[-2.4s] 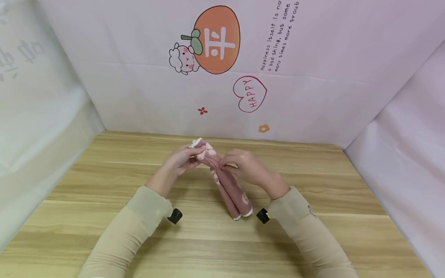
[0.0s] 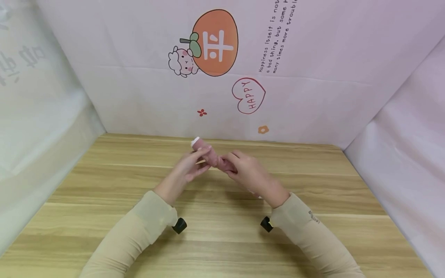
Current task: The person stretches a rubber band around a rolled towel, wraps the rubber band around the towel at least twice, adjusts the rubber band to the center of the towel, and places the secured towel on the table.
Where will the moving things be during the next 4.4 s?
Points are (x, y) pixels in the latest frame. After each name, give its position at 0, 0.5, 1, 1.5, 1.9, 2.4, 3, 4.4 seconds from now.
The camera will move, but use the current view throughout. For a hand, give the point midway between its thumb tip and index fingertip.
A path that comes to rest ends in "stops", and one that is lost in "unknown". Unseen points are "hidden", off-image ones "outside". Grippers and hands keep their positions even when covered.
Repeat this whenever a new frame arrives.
rolled pink floral towel: (226, 166) (228, 166) (228, 173) (228, 174) (228, 174) (229, 176) (230, 177) (226, 177)
thin rubber band: (218, 162) (218, 161) (220, 165) (220, 166) (221, 167) (222, 170) (225, 171) (225, 172)
right hand: (228, 165) (227, 167) (227, 161) (226, 164) (227, 165) (228, 169) (234, 169) (236, 173)

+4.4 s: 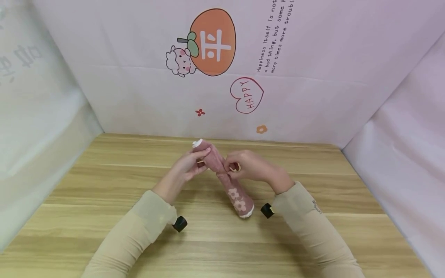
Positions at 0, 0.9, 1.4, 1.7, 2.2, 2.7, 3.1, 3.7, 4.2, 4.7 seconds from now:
rolled pink floral towel: (224, 177) (222, 174) (222, 172) (221, 171) (222, 170) (223, 166) (221, 164) (220, 163) (223, 169) (224, 172)
thin rubber band: (223, 172) (220, 168) (220, 168) (218, 167) (219, 165) (220, 164) (214, 162) (212, 160) (217, 165) (218, 167)
left hand: (214, 149) (208, 147) (206, 147) (204, 145) (206, 145) (209, 152) (210, 150) (206, 149) (212, 153) (213, 154)
right hand: (234, 173) (230, 167) (231, 167) (229, 166) (229, 169) (229, 167) (227, 166) (228, 170) (226, 162) (224, 165)

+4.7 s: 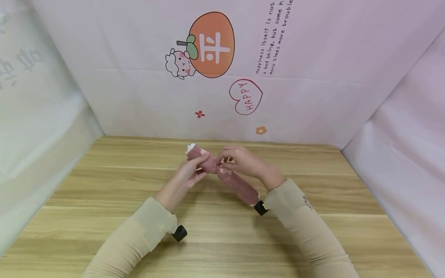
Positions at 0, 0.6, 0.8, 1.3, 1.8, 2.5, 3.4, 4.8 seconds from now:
rolled pink floral towel: (223, 173) (224, 177) (225, 177) (225, 178) (222, 176) (221, 173) (221, 170) (221, 163)
right hand: (223, 166) (226, 170) (227, 170) (228, 172) (230, 174) (233, 174) (231, 171) (231, 166)

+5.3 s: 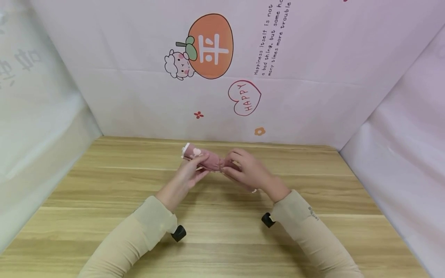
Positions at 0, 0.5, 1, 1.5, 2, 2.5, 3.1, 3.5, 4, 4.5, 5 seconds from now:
rolled pink floral towel: (219, 165) (222, 169) (224, 173) (225, 175) (224, 176) (224, 178) (222, 181) (222, 182) (220, 181) stops
thin rubber band: (220, 165) (222, 168) (223, 172) (223, 173) (223, 174) (223, 175) (223, 180) (224, 180) (223, 180) stops
left hand: (211, 154) (214, 155) (215, 158) (217, 157) (216, 157) (215, 158) (213, 163) (211, 164) (209, 164) stops
right hand: (227, 168) (226, 164) (227, 168) (229, 170) (228, 171) (228, 174) (231, 180) (233, 180) (234, 180) (229, 179) (230, 177)

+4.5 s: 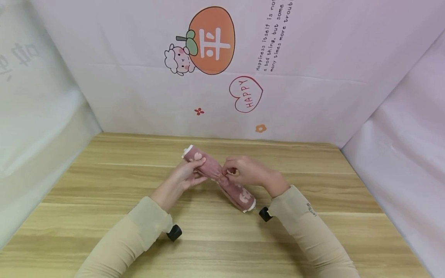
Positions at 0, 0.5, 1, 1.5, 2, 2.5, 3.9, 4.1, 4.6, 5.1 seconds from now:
left hand: (209, 159) (210, 158) (210, 157) (210, 160) (212, 161) (214, 161) stops

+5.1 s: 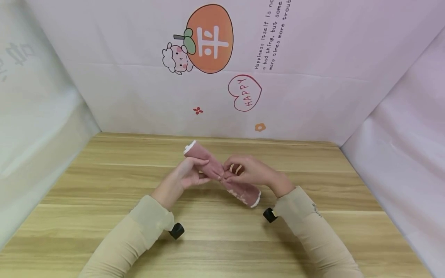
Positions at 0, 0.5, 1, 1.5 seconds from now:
left hand: (215, 162) (212, 160) (210, 156) (202, 155)

